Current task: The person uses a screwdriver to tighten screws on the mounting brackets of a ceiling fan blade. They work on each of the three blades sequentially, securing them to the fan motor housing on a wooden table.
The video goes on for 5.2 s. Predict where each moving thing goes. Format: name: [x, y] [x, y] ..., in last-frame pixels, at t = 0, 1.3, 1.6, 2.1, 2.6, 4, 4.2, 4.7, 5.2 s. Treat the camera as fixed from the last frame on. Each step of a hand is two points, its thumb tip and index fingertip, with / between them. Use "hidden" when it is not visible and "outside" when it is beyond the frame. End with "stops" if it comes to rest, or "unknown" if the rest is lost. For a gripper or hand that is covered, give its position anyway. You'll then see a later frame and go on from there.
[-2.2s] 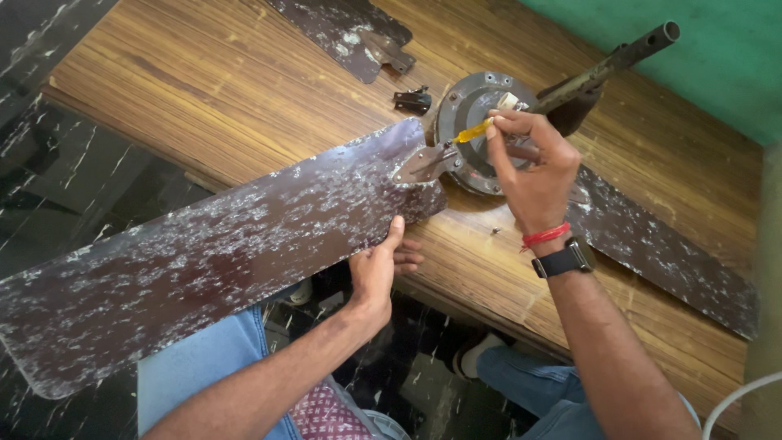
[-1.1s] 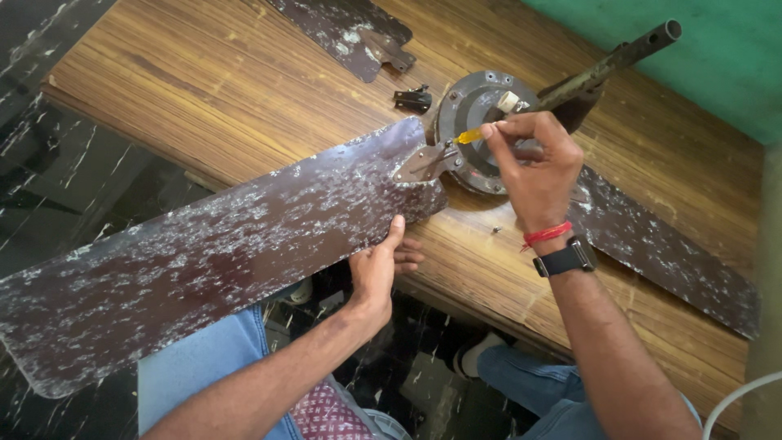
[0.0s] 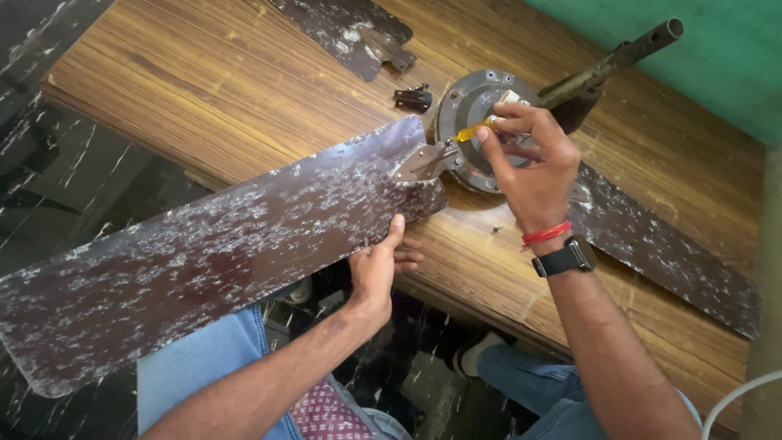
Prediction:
yellow screwdriver: [472, 131] [479, 133] [504, 149] [547, 209] [550, 217] [563, 218] [559, 219] [575, 225] [581, 236]
speckled brown fan blade: [221, 252] [217, 248] [225, 235] [201, 178] [234, 161] [293, 171] stops
left hand: [399, 220]/[408, 230] [396, 219]/[407, 235] [398, 218]/[407, 236] [378, 197]/[384, 213] [371, 192]/[372, 204] [460, 240]/[461, 213] [460, 228]/[456, 202] [458, 223]/[456, 216] [514, 230]/[489, 223]
right hand: [485, 130]/[497, 124] [499, 127]/[508, 124] [536, 140]/[534, 141] [588, 213]/[570, 210] [581, 230]/[567, 231] [584, 228]/[559, 226] [584, 230]/[559, 228] [605, 237]/[575, 228] [600, 194]/[580, 189]

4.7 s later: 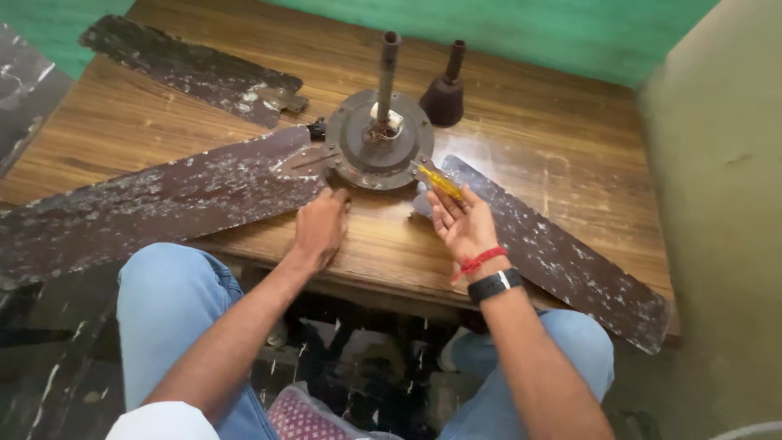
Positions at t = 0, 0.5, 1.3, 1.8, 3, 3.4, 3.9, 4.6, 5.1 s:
yellow screwdriver: [442, 183] [448, 190] [445, 137] [490, 146] [463, 74] [490, 81] [511, 113] [490, 144] [457, 127]
speckled brown fan blade: [193, 70] [193, 70] [193, 70] [193, 70] [193, 70] [193, 70] [193, 70] [193, 70] [202, 54]
dark brown cone-shaped fan canopy: [444, 98] [444, 98] [444, 98] [444, 98] [431, 84] [468, 93] [492, 95] stops
left hand: [347, 205]/[346, 200] [399, 201]/[383, 202] [416, 145]/[424, 153] [420, 175]/[421, 173] [424, 182]/[411, 189] [423, 181]/[409, 187] [411, 135]/[414, 150] [272, 74]/[270, 75] [317, 84]/[307, 87]
right hand: [466, 186]/[444, 186] [450, 153]/[438, 155] [426, 144]/[425, 135] [478, 147]/[481, 140] [439, 76]/[460, 54] [469, 84]/[492, 77] [496, 105]/[504, 99] [471, 152]/[477, 140] [440, 121]/[447, 117]

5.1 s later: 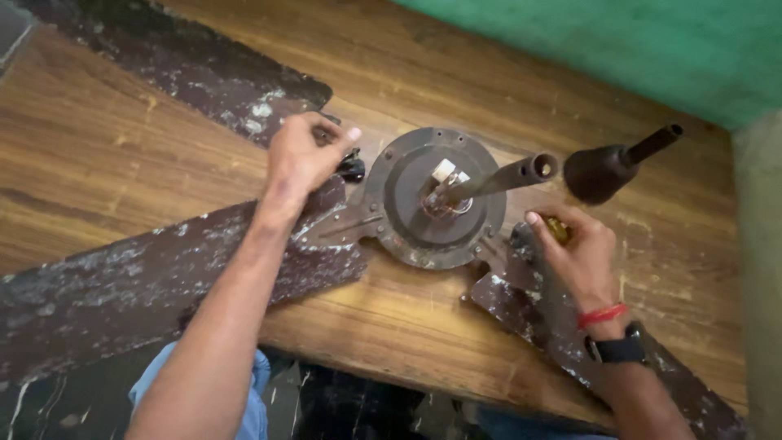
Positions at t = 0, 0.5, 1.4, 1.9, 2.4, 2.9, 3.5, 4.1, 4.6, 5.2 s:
yellow screwdriver: [556, 229] [464, 299] [466, 296] [484, 270] [497, 248] [543, 223] [528, 201] [555, 165] [584, 168] [581, 198]
speckled brown fan blade: [159, 279] [159, 279] [159, 279] [159, 279] [159, 279] [159, 279] [159, 279] [146, 285] [150, 299] [207, 307]
speckled brown fan blade: [189, 64] [176, 73] [176, 56] [166, 44] [175, 43] [270, 28] [259, 60] [273, 45] [271, 27] [341, 52]
fan motor housing with downrod: [434, 197] [434, 197] [434, 197] [434, 197] [434, 197] [434, 197] [430, 216] [427, 226] [439, 227] [443, 233]
left hand: [358, 138]/[341, 136] [334, 137]/[319, 129] [297, 103]/[304, 133] [271, 94]/[292, 103] [265, 81]/[280, 83] [318, 75]/[325, 74] [310, 114]/[317, 111] [306, 87]/[310, 87] [301, 87]/[309, 84] [381, 136]/[378, 135]
right hand: [531, 215]/[540, 207] [458, 312]/[451, 291] [448, 305]/[448, 298] [464, 267]/[462, 265] [471, 240]/[461, 230] [517, 205]/[516, 183] [495, 164]/[509, 178] [523, 127]/[543, 164] [552, 124]/[542, 163] [547, 159]/[540, 196]

